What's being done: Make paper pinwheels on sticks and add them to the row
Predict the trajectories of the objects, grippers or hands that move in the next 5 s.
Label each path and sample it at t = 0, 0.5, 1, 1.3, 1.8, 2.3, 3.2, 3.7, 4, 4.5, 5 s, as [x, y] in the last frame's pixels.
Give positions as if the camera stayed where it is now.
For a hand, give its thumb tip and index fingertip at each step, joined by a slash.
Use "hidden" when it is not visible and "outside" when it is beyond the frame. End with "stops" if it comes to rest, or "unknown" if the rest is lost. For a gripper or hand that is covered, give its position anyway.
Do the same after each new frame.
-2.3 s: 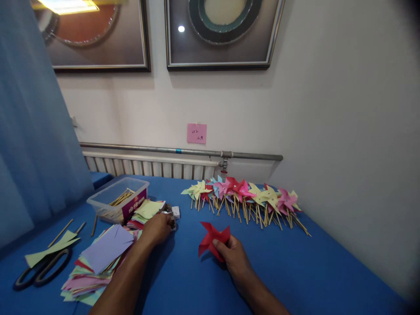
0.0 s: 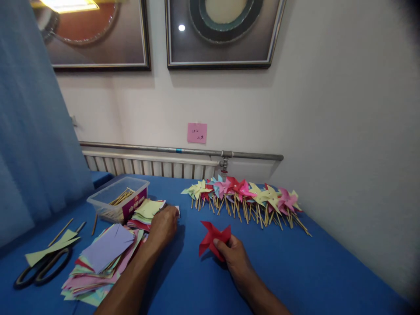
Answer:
metal thumbtack: hidden hidden hidden hidden [188, 243] hidden hidden hidden hidden hidden [211, 241]
left hand: [174, 215]/[177, 217] [187, 238]/[191, 242] [184, 237]/[187, 240] [183, 242]/[185, 244] [177, 245]/[180, 245] [181, 240]/[182, 243] [186, 239]/[190, 242] [186, 240]/[188, 241] [189, 240]/[189, 241] [189, 232]/[190, 235] [207, 235]/[209, 239]

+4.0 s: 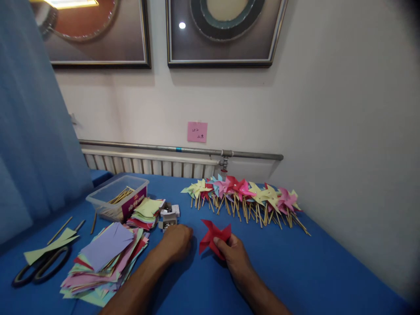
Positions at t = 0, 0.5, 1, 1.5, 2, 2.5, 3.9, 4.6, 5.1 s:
left hand: [189, 239]/[189, 240] [188, 231]/[189, 234] [207, 234]/[209, 238] [209, 241]/[214, 245] [209, 239]/[212, 243] stops

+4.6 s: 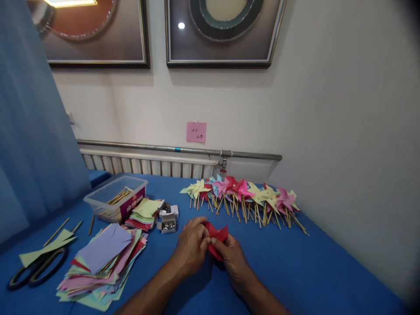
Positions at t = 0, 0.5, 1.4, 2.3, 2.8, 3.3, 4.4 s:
left hand: [206, 238]/[209, 242] [205, 238]/[209, 242] [204, 239]/[208, 242] [204, 236]/[205, 237] [204, 236]/[204, 237] [213, 232]/[206, 237] [210, 239]/[204, 241]

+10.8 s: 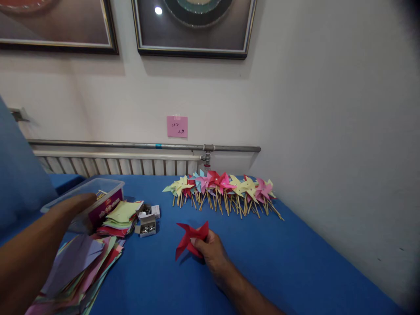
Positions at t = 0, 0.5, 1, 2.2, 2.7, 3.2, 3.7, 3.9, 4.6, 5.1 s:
wooden stick: hidden hidden hidden [164, 223] [177, 239] [176, 245] stops

